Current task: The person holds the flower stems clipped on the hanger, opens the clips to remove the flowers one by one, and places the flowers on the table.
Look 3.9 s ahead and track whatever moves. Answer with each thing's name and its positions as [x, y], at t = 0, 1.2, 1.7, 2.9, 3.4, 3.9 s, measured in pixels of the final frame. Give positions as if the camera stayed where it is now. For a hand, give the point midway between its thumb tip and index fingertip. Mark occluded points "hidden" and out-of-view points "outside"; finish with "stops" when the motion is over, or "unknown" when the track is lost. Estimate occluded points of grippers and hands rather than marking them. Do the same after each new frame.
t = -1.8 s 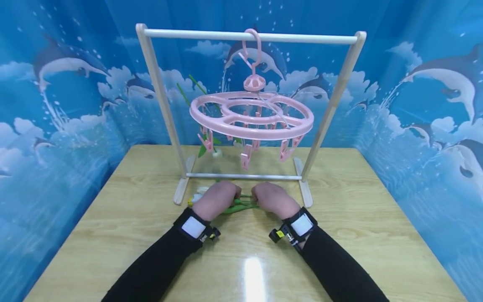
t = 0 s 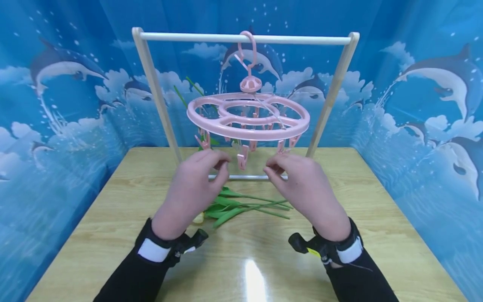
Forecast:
white tulip with green stem: [198, 129] [194, 115] [193, 118] [190, 125] stops
left hand: [228, 162] [223, 141] [219, 141] [230, 147] [232, 149] [220, 142]
right hand: [263, 170] [273, 141] [270, 141] [265, 145] stops

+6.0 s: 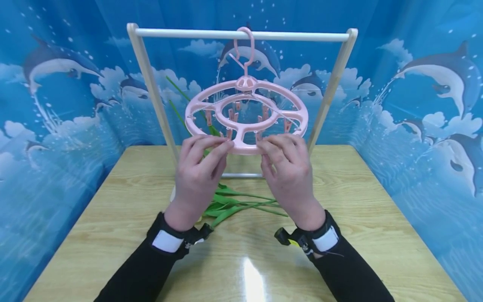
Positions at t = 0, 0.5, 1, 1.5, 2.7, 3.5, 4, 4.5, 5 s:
white tulip with green stem: [187, 129] [185, 128] [184, 128] [186, 131] hidden hidden hidden [191, 135] [197, 139]
left hand: [227, 147] [218, 140] [221, 144] [226, 148] [221, 145] [222, 146] [222, 145] [223, 146] [232, 151]

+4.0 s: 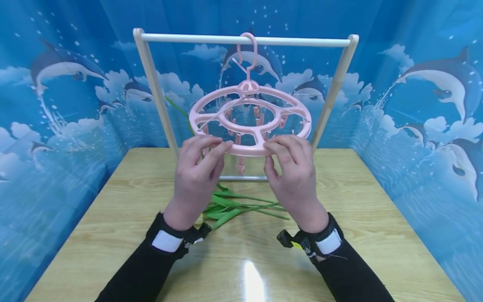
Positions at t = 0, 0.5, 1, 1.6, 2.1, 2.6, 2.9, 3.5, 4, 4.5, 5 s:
white tulip with green stem: hidden [195, 137] [200, 141] [205, 154] [208, 155] [213, 158] [211, 158] [210, 156] [219, 161] [225, 175] [227, 176]
left hand: [225, 147] [226, 148] [235, 153] [222, 146] [227, 149] [232, 152] [226, 150] [228, 150] [234, 154] [227, 149] [227, 148]

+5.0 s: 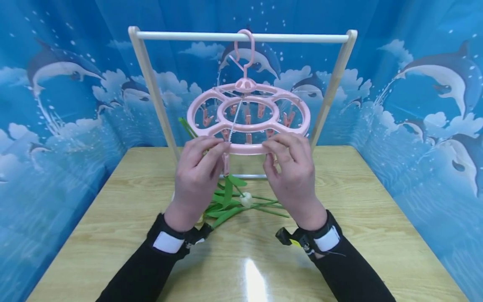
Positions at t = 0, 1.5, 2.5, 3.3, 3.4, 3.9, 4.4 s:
white tulip with green stem: [225, 175] [237, 177] [239, 176] [243, 174] [244, 174] [246, 176] [253, 174]
left hand: [225, 148] [229, 151] [232, 156] [222, 150] [222, 150] [230, 154] [238, 162]

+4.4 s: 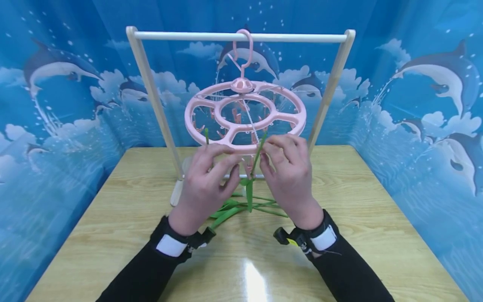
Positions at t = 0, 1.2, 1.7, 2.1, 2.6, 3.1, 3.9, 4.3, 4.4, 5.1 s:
white tulip with green stem: [252, 174] [249, 175] [247, 172] [246, 169] [236, 169] [234, 171] [231, 167] [230, 168] stops
left hand: [237, 162] [250, 172] [248, 172] [246, 172] [243, 168] [244, 169] [235, 169] [234, 171] [235, 172] [236, 175]
right hand: [261, 147] [263, 149] [271, 144] [289, 147] [273, 157] [247, 161] [249, 162] [251, 164] [252, 164] [255, 164]

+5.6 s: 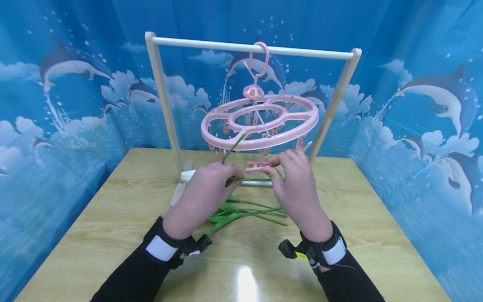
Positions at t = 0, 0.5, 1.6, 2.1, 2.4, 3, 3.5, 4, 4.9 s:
right hand: [263, 166] [258, 162] [265, 176] [264, 180] [263, 181] [262, 183] [260, 185] stops

